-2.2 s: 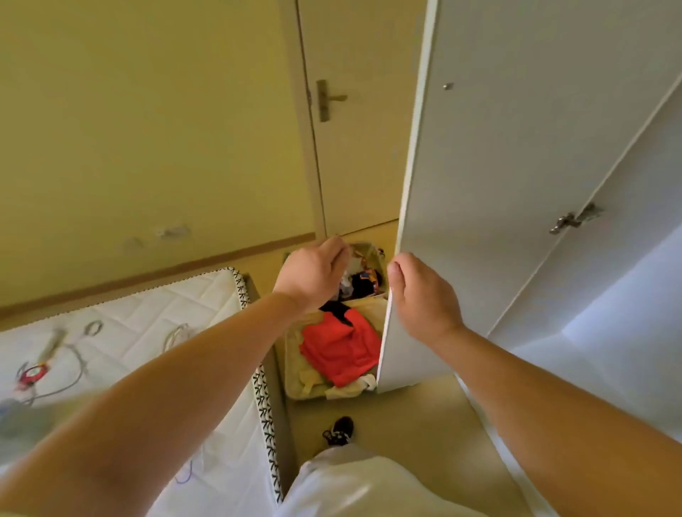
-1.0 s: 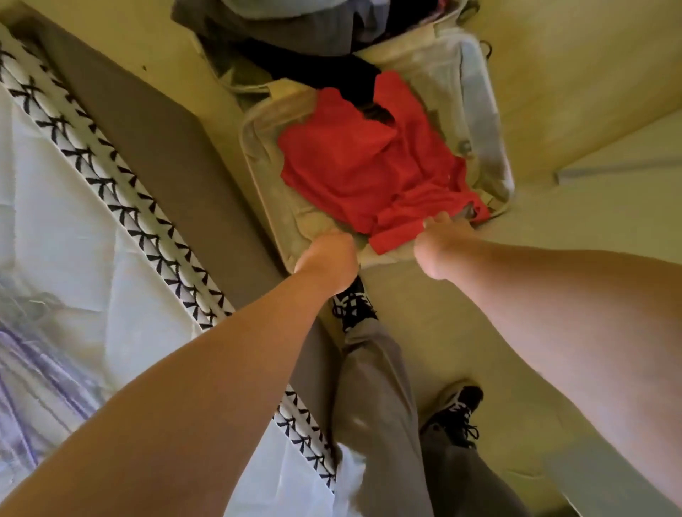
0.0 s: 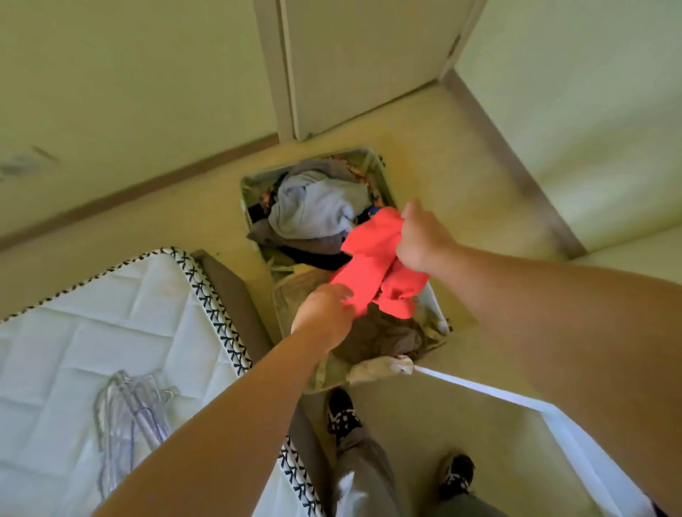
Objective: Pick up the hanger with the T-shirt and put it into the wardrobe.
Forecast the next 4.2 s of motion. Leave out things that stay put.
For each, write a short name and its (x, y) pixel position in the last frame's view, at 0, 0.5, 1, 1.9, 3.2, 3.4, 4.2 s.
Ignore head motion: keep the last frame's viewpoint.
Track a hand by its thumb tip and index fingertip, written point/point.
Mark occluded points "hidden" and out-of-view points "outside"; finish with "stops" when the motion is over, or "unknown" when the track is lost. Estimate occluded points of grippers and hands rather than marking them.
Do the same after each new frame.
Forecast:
red polo T-shirt: (378, 261) (375, 241) (293, 271) (373, 235) (291, 222) (286, 221) (239, 281)
left hand: (349, 307)/(351, 299) (339, 245)/(327, 230) outside outside (113, 250)/(52, 212) outside outside
right hand: (407, 238)/(409, 216) (499, 37)/outside (477, 37)/(412, 37) (396, 124)/(384, 69) outside outside (269, 153)/(278, 170)

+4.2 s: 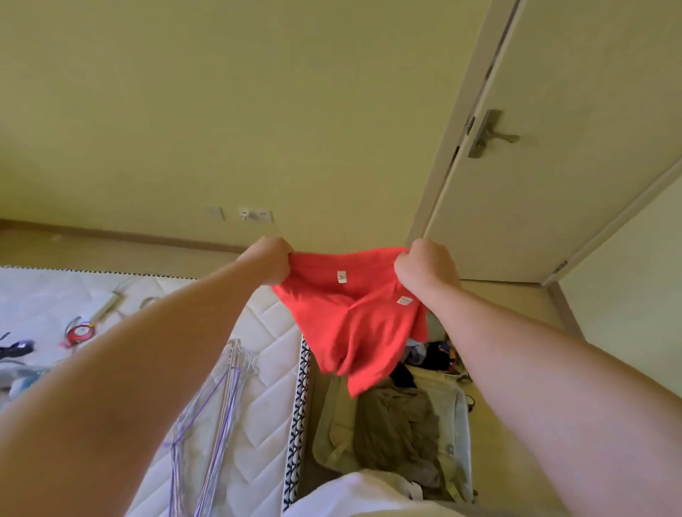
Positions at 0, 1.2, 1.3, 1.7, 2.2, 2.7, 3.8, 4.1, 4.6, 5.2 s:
red polo T-shirt: (352, 318) (223, 475) (222, 477) (216, 475) (219, 466) (218, 464) (241, 463) (255, 473) (240, 446) (252, 408)
pale pink wire hanger: hidden hidden hidden hidden (188, 396) (187, 407) (195, 425) (200, 418) (192, 413) (163, 389)
left hand: (273, 263)/(291, 266) (176, 483)/(170, 490) (173, 486)/(172, 487) (169, 496)/(173, 499) (173, 468)/(177, 483) (189, 455)/(201, 456) (216, 457)/(213, 461) (215, 459)/(222, 452) (203, 454)/(209, 445) (184, 411)/(186, 411)
right hand: (414, 259)/(412, 266) (221, 416)/(219, 416) (220, 420)/(220, 421) (219, 407)/(221, 410) (218, 404)/(224, 412) (223, 413)/(225, 419) (232, 479)/(251, 463) (211, 446)/(243, 455) (248, 455)/(266, 452) (259, 389)/(268, 384)

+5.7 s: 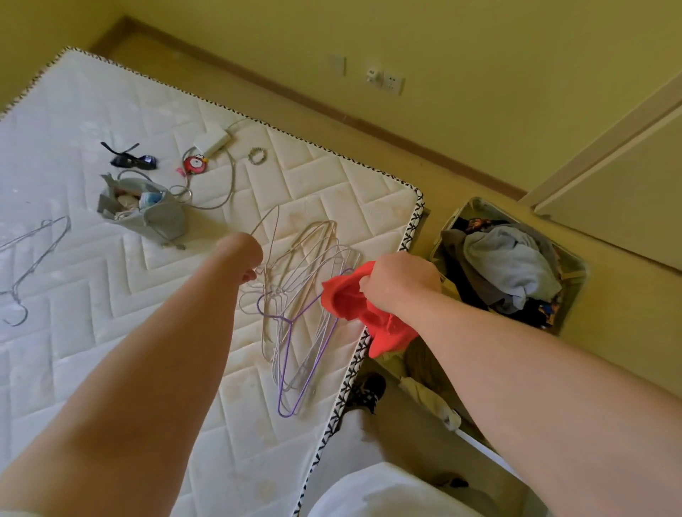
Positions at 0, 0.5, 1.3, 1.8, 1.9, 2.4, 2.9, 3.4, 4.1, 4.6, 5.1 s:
red polo T-shirt: (364, 309) (371, 312) (503, 300) (574, 336) (583, 343) (541, 316) (550, 313) (566, 315) (603, 261) (585, 293) (600, 289)
pale pink wire hanger: (259, 267) (272, 251) (489, 104) (609, 83) (633, 85) outside outside outside outside outside outside
left hand: (250, 258)/(253, 262) (261, 245)/(260, 251) (378, 62)/(349, 131) outside outside (571, 88)/(558, 88) (540, 241)/(540, 220) (512, 181)/(544, 187) (618, 74)/outside (521, 52)/(582, 77) (553, 33)/(597, 59)
right hand: (369, 272)/(386, 281) (370, 262)/(384, 269) (565, 158)/(576, 191) (619, 189)/(621, 179) (632, 176)/(626, 222) (678, 148)/(657, 197) outside/(676, 176) outside outside outside outside

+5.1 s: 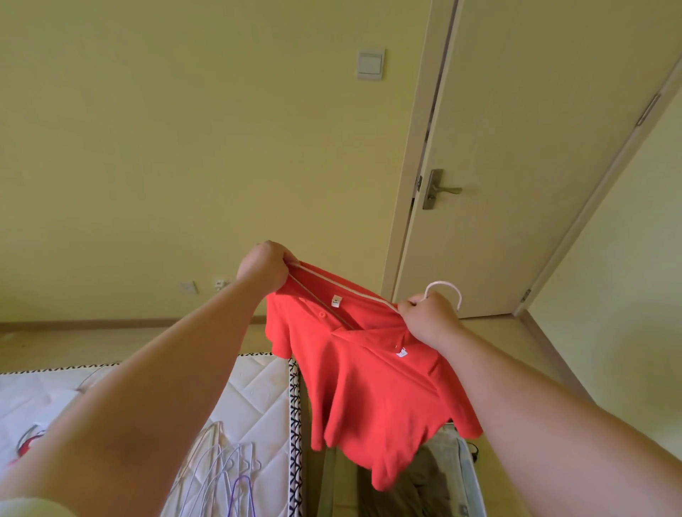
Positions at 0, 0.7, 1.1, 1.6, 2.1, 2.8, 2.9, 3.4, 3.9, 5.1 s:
red polo T-shirt: (368, 373) (384, 367) (366, 345) (381, 358) (407, 372) outside outside hidden hidden hidden
pale pink wire hanger: (373, 309) (376, 305) (376, 285) (396, 296) (427, 291) (450, 332) (486, 344) hidden hidden hidden
left hand: (270, 266)/(298, 267) (347, 286)/(343, 280) (331, 257)/(333, 253) (351, 274)/(363, 276) (376, 260)/(386, 256) (372, 268)/(402, 258) (393, 267)/(428, 246) outside unknown
right hand: (407, 305)/(413, 319) (375, 274)/(395, 290) (444, 305)/(439, 294) (435, 297)/(433, 301) (468, 300)/(455, 293) (533, 327)/(515, 317) (599, 345)/(571, 338) unknown

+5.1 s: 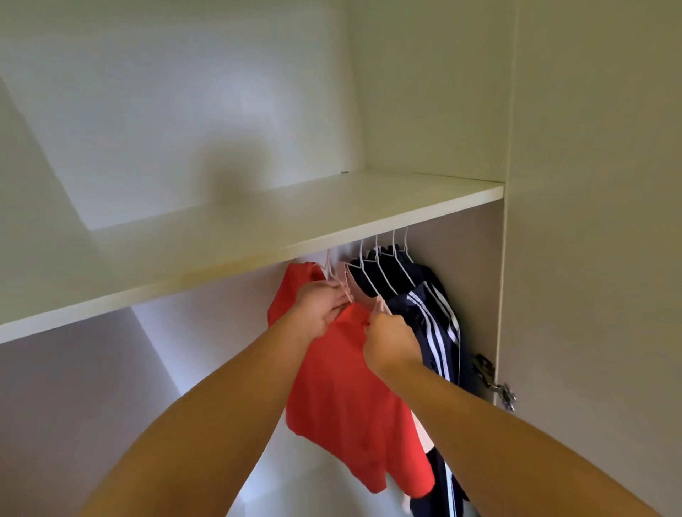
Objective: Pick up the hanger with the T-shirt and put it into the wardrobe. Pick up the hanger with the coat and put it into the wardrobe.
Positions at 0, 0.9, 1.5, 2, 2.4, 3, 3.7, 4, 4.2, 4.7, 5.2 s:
red polo T-shirt: (346, 389) (358, 359) (355, 397) hidden hidden hidden hidden hidden hidden hidden hidden
pale pink wire hanger: (336, 288) (348, 277) hidden hidden hidden hidden hidden hidden hidden hidden hidden
left hand: (342, 292)/(347, 286) (343, 286)/(346, 289) outside unknown
right hand: (376, 330)/(372, 324) (372, 298)/(379, 302) outside unknown

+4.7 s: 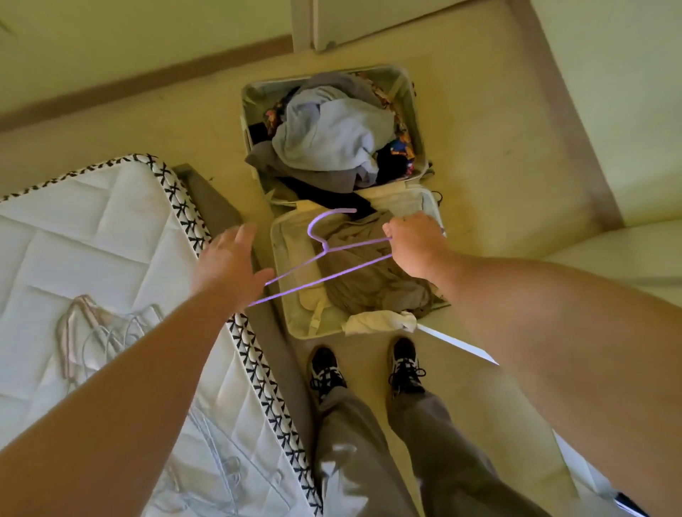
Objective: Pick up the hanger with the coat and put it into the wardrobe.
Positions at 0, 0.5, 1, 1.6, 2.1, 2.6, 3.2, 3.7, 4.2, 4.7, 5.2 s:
purple wire hanger: (325, 261) (356, 271) (325, 243) (323, 254) (310, 218) (306, 60) hidden hidden hidden hidden hidden
grey-brown coat: (368, 272) (368, 272) (369, 261) (366, 260) (386, 239) (469, 208) outside hidden hidden hidden hidden
left hand: (268, 274)/(254, 235) (337, 312)/(354, 306) (332, 296)/(335, 291) (323, 310)/(326, 306) (314, 289)/(317, 285) (325, 241)/(331, 225) unknown
right hand: (401, 235)/(392, 235) (409, 229)/(416, 219) (408, 312)/(410, 303) (409, 269)/(405, 260) (440, 191)/(435, 188) outside unknown

